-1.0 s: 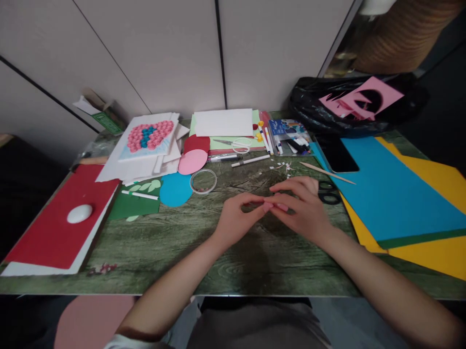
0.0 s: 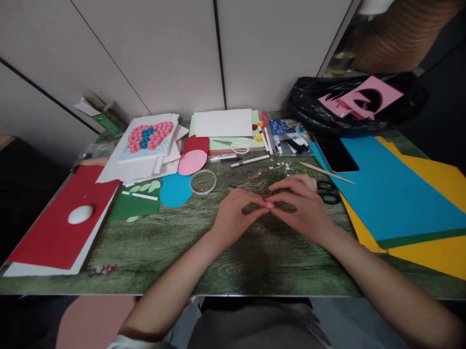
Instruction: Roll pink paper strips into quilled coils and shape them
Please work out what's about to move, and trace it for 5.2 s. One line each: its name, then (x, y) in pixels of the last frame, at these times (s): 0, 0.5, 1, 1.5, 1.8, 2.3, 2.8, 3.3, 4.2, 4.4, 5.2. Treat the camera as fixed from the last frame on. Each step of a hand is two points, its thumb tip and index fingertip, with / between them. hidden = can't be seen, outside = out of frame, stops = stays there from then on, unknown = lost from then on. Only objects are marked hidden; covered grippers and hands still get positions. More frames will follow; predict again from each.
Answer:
pink paper spiral strip: (269, 204) (265, 212) (269, 205) (270, 198) (268, 199) (267, 199) (268, 198) (264, 198) stops
left hand: (270, 211)/(269, 206) (272, 213)/(264, 211) (269, 211)/(266, 209) (270, 211)/(270, 203) (273, 210)/(273, 204) (273, 212)/(276, 204) (270, 207)/(271, 203) (265, 203)/(260, 203) (266, 203)/(272, 205) (268, 205)/(273, 206) (269, 207)/(271, 206)

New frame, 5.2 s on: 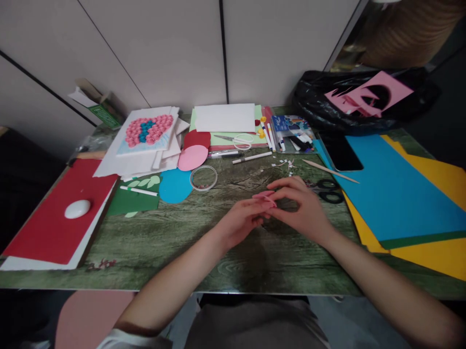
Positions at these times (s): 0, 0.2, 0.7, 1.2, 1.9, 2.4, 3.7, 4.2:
right hand: (268, 206)/(268, 203) (271, 205)/(269, 204) (273, 205)/(273, 205) (272, 205)/(273, 206) (274, 205)/(276, 205) (274, 206)/(273, 203) (273, 208)/(276, 206) (275, 205)/(278, 206)

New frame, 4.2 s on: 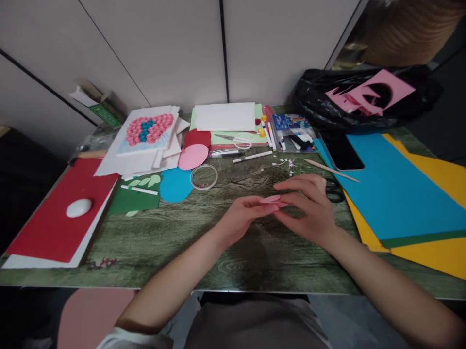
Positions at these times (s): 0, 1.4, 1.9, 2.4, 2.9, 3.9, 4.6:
left hand: (276, 207)/(279, 204) (276, 209)/(279, 203) (274, 210)/(278, 204) (276, 212)/(271, 209) (274, 208)/(274, 206) stops

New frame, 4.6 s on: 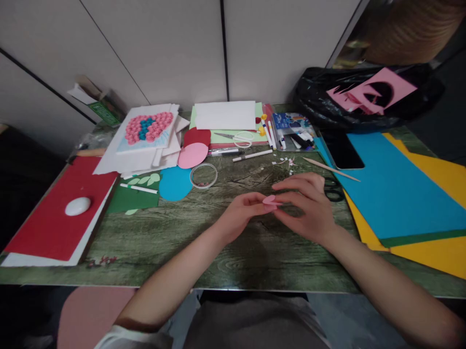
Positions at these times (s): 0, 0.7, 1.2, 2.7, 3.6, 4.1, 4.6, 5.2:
left hand: (274, 208)/(275, 206) (277, 213)/(276, 207) (274, 209)/(277, 206) (276, 209)/(278, 207) (277, 212)/(276, 202) (272, 203)/(268, 202) (270, 200)/(273, 197) (272, 203)/(260, 190)

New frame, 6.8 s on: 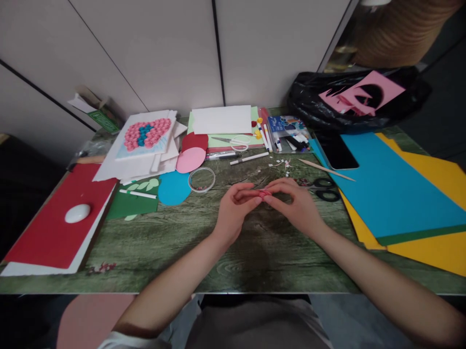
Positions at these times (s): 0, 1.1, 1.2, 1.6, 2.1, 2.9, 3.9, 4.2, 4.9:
pink paper spiral strip: (264, 195) (264, 197) (264, 198) (264, 198) (264, 201) (266, 199) (266, 204) (266, 205) (267, 197)
left hand: (262, 199)/(252, 187) (263, 202)/(253, 184) (263, 202)/(253, 184) (267, 205)/(258, 186) (269, 209)/(262, 188) (266, 202)/(258, 186) (271, 213)/(261, 190) (268, 213)/(262, 189) (267, 206)/(257, 186)
right hand: (265, 196)/(264, 196) (267, 200)/(268, 198) (267, 199)/(268, 198) (266, 200)/(268, 200) (265, 203)/(269, 204) (265, 204)/(268, 202) (269, 208)/(271, 206) (272, 211)/(271, 208) (266, 204)/(268, 200)

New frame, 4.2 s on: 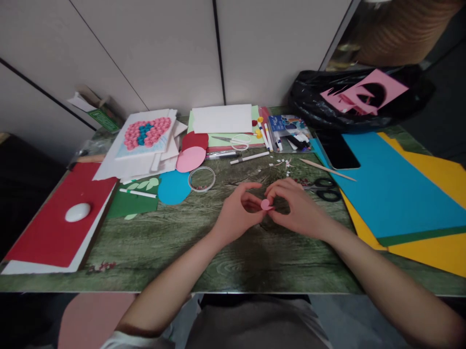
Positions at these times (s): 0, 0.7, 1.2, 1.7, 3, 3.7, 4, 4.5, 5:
right hand: (272, 211)/(272, 208) (266, 204)/(269, 200) (278, 196)/(275, 188) (271, 202)/(270, 195) (275, 207)/(270, 198) (276, 207)/(271, 204) (275, 206)/(271, 201) (276, 208)/(269, 206) (274, 208)/(270, 206)

